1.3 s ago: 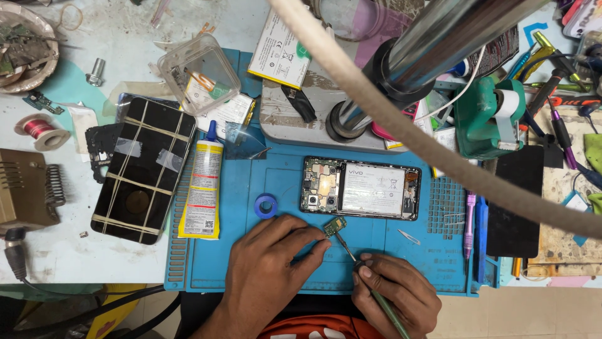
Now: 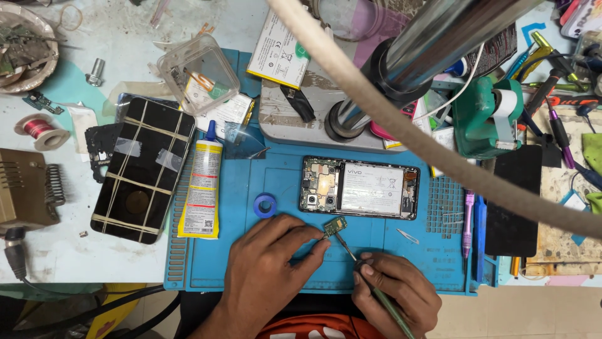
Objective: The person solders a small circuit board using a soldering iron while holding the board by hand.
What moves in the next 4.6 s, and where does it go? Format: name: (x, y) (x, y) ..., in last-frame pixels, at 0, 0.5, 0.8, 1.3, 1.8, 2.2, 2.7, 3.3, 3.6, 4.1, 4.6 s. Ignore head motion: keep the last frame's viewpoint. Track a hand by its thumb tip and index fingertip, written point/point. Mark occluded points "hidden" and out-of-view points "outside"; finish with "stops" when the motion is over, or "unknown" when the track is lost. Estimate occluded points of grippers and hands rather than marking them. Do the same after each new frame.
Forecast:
green-handled soldering iron: (375, 289) (375, 289) (378, 289) (400, 287) (391, 285) (385, 288) (403, 285) (411, 285) (389, 290) (392, 287) (405, 284)
blue solder wire spool: (265, 205) (265, 205) (265, 205) (290, 256) (315, 282) (317, 283) (308, 288) (288, 257) (291, 256) (285, 264) (297, 241)
left hand: (324, 245)/(313, 236) (324, 247)/(313, 235) (294, 238)/(285, 215) (305, 264)/(299, 238) (329, 293)/(314, 251) (330, 298)/(312, 252) (328, 306)/(327, 262) (303, 261)/(295, 238) (306, 262)/(300, 233) (303, 265)/(301, 232) (311, 242)/(317, 223)
right hand: (354, 272)/(367, 268) (354, 271)/(367, 268) (357, 270)/(371, 269) (383, 271)/(403, 267) (350, 275)/(362, 272) (348, 277)/(360, 276) (360, 282)/(380, 280) (413, 295)/(405, 260) (374, 275)/(390, 267) (373, 274)/(387, 267) (388, 269)/(400, 260)

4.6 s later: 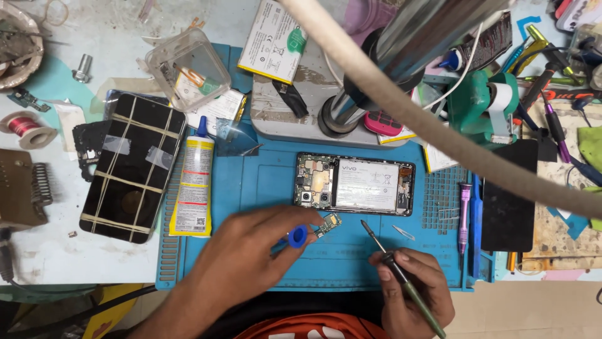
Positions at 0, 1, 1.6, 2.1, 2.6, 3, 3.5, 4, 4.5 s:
green-handled soldering iron: (404, 281) (405, 283) (404, 282) (402, 282) (397, 286) (387, 286) (384, 285) stops
blue solder wire spool: (294, 237) (295, 253) (283, 244) (289, 247) (295, 243) stops
left hand: (309, 238)/(315, 219) (321, 255)/(325, 228) (318, 248)/(317, 237) (315, 251)/(317, 239) (318, 245)/(315, 236) stops
right hand: (386, 265)/(398, 256) (384, 266)/(401, 258) (384, 265)/(399, 256) (384, 265)/(396, 255) (374, 267)/(386, 261) (364, 266)/(376, 257) stops

